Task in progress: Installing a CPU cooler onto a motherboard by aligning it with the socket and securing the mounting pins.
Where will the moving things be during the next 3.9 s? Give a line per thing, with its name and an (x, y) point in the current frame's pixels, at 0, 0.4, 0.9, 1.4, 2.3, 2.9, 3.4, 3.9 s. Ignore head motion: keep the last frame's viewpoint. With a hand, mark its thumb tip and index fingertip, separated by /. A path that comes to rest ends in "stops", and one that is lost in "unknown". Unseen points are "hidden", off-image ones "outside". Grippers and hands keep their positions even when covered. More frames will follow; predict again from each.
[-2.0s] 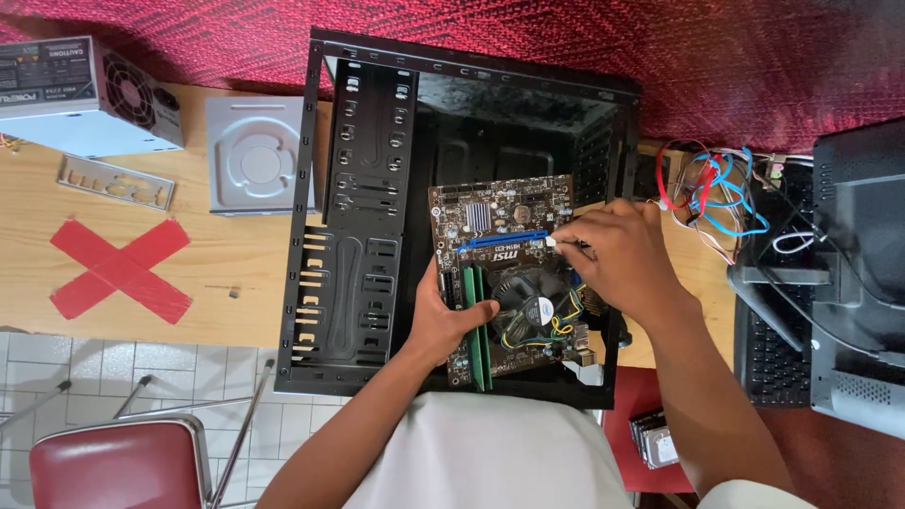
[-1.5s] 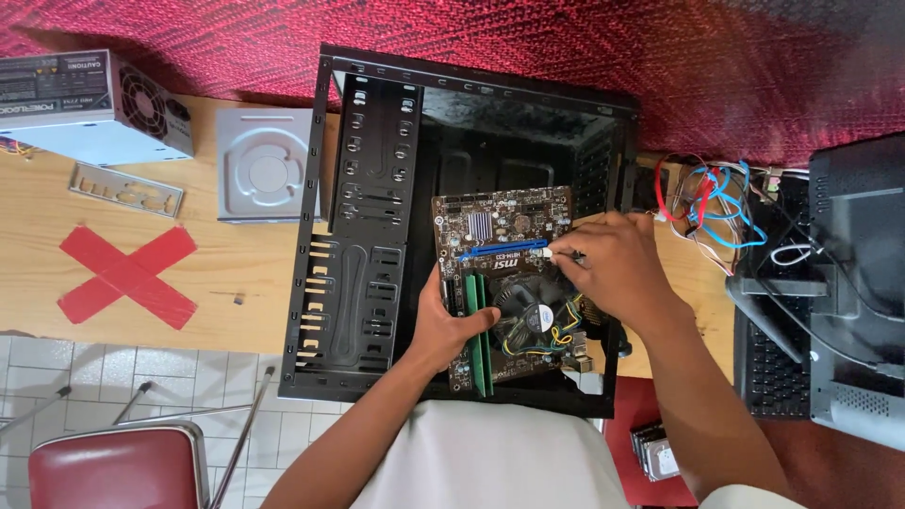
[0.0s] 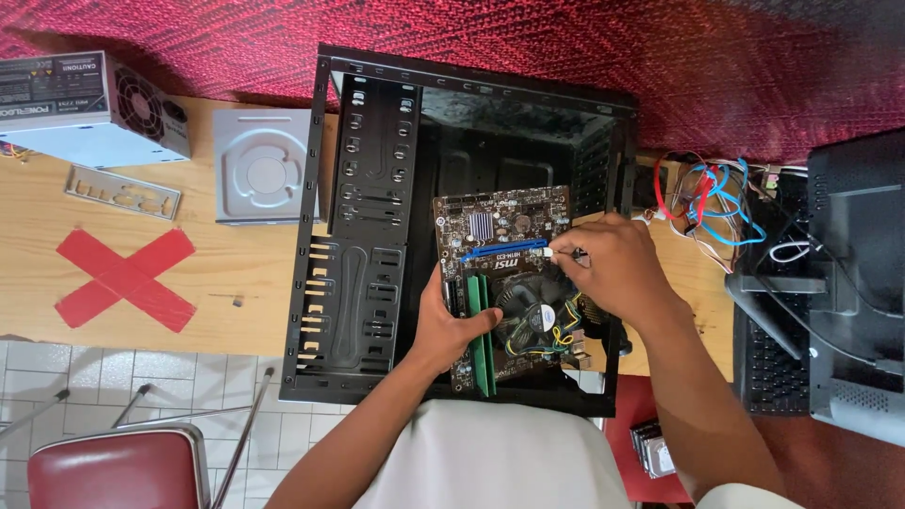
right hand: (558, 256)/(554, 252) (561, 255)/(555, 251) (562, 253)/(554, 250) (557, 256)/(554, 252) (559, 261)/(557, 256) (579, 237)/(575, 233) (578, 240)/(574, 228) (566, 251)/(561, 241)

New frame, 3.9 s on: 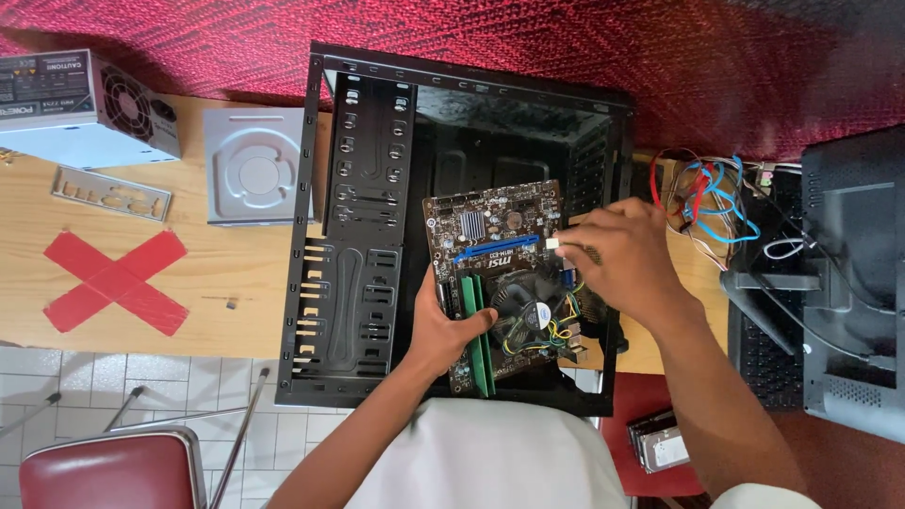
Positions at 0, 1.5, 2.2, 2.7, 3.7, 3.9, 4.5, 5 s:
left hand: (501, 305)/(440, 237) (501, 313)/(440, 248) (497, 317)/(434, 243) (497, 323)/(431, 250) (504, 309)/(426, 249) (490, 326)/(421, 271) (506, 320)/(431, 260) (510, 315)/(427, 245)
right hand: (563, 252)/(558, 242) (550, 263)/(566, 263) (549, 253)/(559, 253) (547, 245)/(549, 256) (542, 241)/(543, 248) (542, 247)/(546, 253) (558, 249)/(558, 251) (570, 244)/(570, 240)

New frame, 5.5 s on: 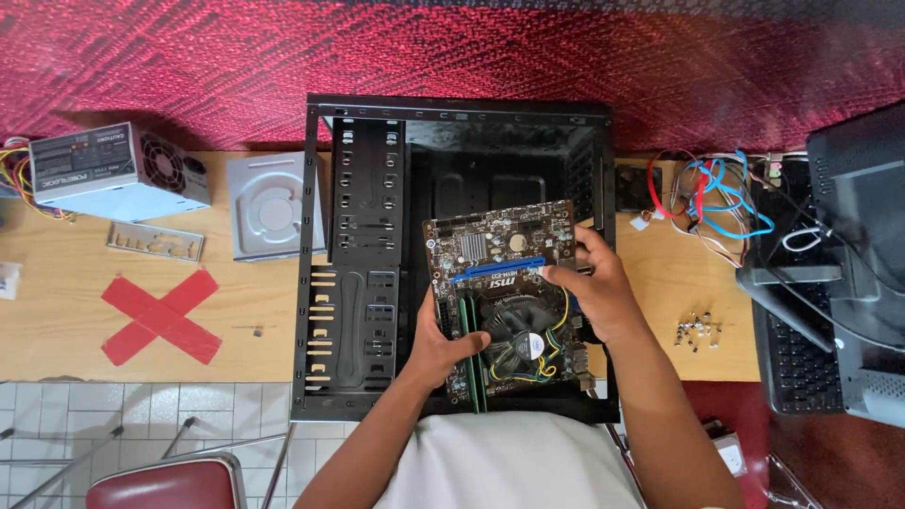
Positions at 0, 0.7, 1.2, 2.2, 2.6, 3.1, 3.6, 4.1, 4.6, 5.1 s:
MSI motherboard with CPU cooler: (509, 300) (505, 303) (508, 304) (540, 317) (530, 309) (498, 311) (492, 313) (490, 314) (482, 323) (476, 316)
left hand: (485, 343)/(429, 280) (489, 338)/(431, 275) (475, 319)/(436, 279) (498, 370)/(463, 320) (482, 364)/(437, 316) (450, 374)/(415, 323) (429, 377)/(419, 325) (435, 362)/(408, 321) (418, 332)/(419, 335) (427, 267)/(414, 246)
right hand: (536, 272)/(559, 227) (547, 269)/(562, 222) (537, 263)/(555, 224) (608, 379)/(604, 316) (588, 387)/(592, 320) (556, 401)/(566, 322) (554, 408)/(558, 325) (568, 414)/(553, 321) (552, 429)/(548, 322) (552, 413)/(544, 328)

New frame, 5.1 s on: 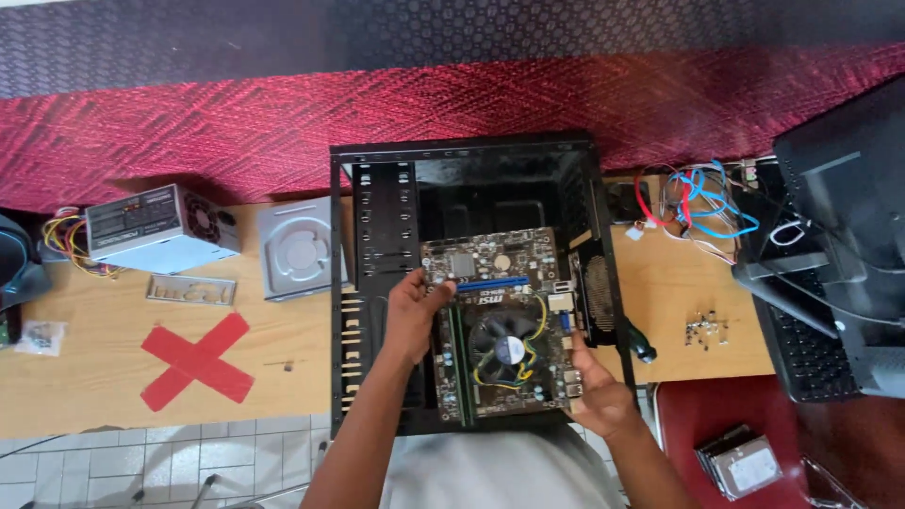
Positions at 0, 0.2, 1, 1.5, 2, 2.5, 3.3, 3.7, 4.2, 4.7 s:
MSI motherboard with CPU cooler: (499, 322) (497, 322) (517, 311) (497, 319) (490, 318) (490, 322) (496, 323) (501, 328) (495, 323) (495, 322)
left hand: (451, 282)/(437, 267) (473, 282)/(454, 262) (479, 353)/(444, 317) (473, 373)/(426, 330) (469, 335)/(441, 348) (462, 329)/(415, 312) (477, 320)/(423, 293) (472, 342)/(422, 318) (479, 318)/(426, 295) (476, 321)/(422, 297)
right hand: (579, 404)/(562, 328) (577, 399)/(558, 326) (586, 392)/(568, 318) (532, 356)/(538, 322) (513, 356)/(543, 313) (540, 350)/(561, 308) (537, 323)/(541, 318) (539, 321)/(540, 322) (533, 332)/(537, 320) (534, 313)/(522, 311)

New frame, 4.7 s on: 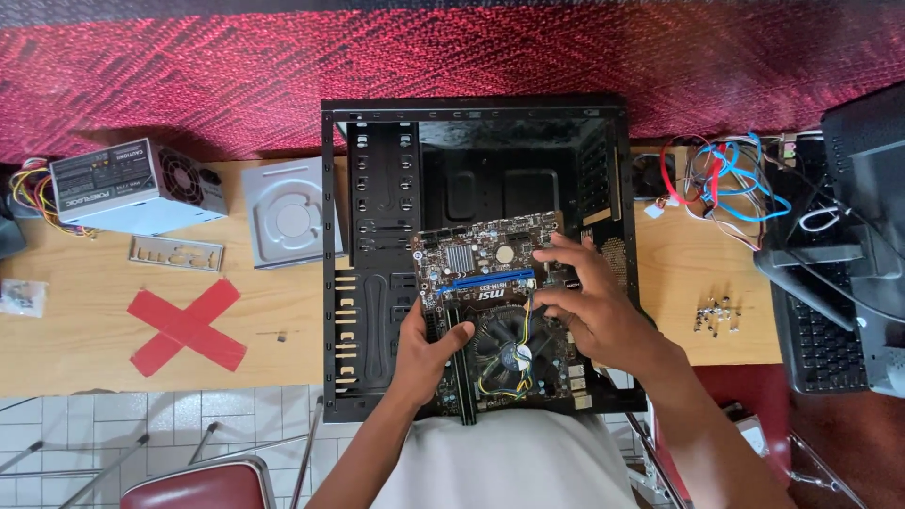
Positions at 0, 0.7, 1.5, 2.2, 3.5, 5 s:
MSI motherboard with CPU cooler: (498, 314) (490, 303) (475, 288) (474, 294) stops
left hand: (478, 316)/(419, 279) (457, 310)/(406, 290) (440, 308)/(423, 272) (444, 314)/(418, 273) (450, 313)/(398, 265) (448, 307)/(410, 265)
right hand: (543, 310)/(530, 307) (561, 322)/(563, 309) (545, 362)/(555, 343) (557, 355)/(566, 340) (548, 355)/(564, 341) (548, 350)/(554, 336)

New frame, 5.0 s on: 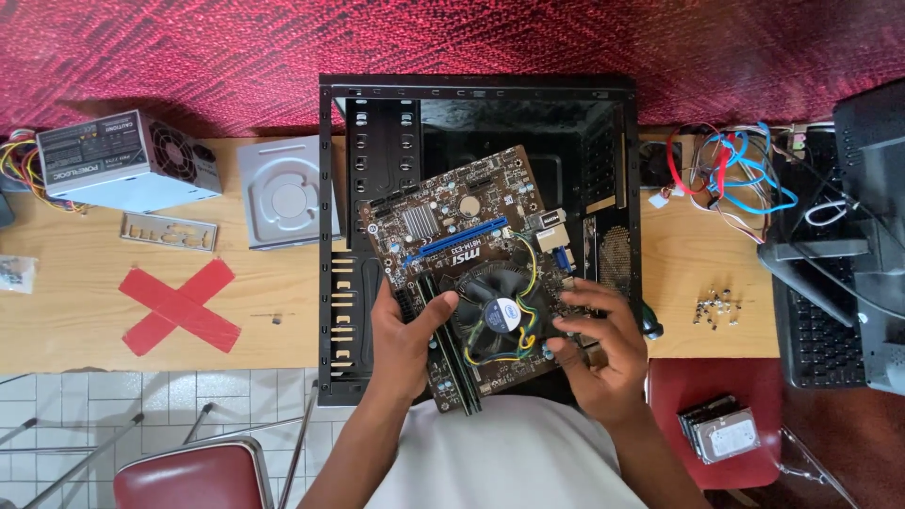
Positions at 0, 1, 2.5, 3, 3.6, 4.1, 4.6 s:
MSI motherboard with CPU cooler: (472, 279) (480, 286) (498, 302) (499, 318) (499, 323) (496, 318) (429, 224)
left hand: (451, 292)/(412, 249) (455, 294)/(410, 254) (495, 333)/(407, 278) (478, 344)/(414, 287) (448, 345)/(437, 301) (480, 343)/(434, 286) (387, 225)/(368, 203)
right hand: (552, 339)/(559, 325) (473, 370)/(474, 371) (511, 335)/(593, 252) (574, 329)/(573, 300) (562, 338)/(565, 296) (562, 338)/(570, 296) (484, 247)/(494, 201)

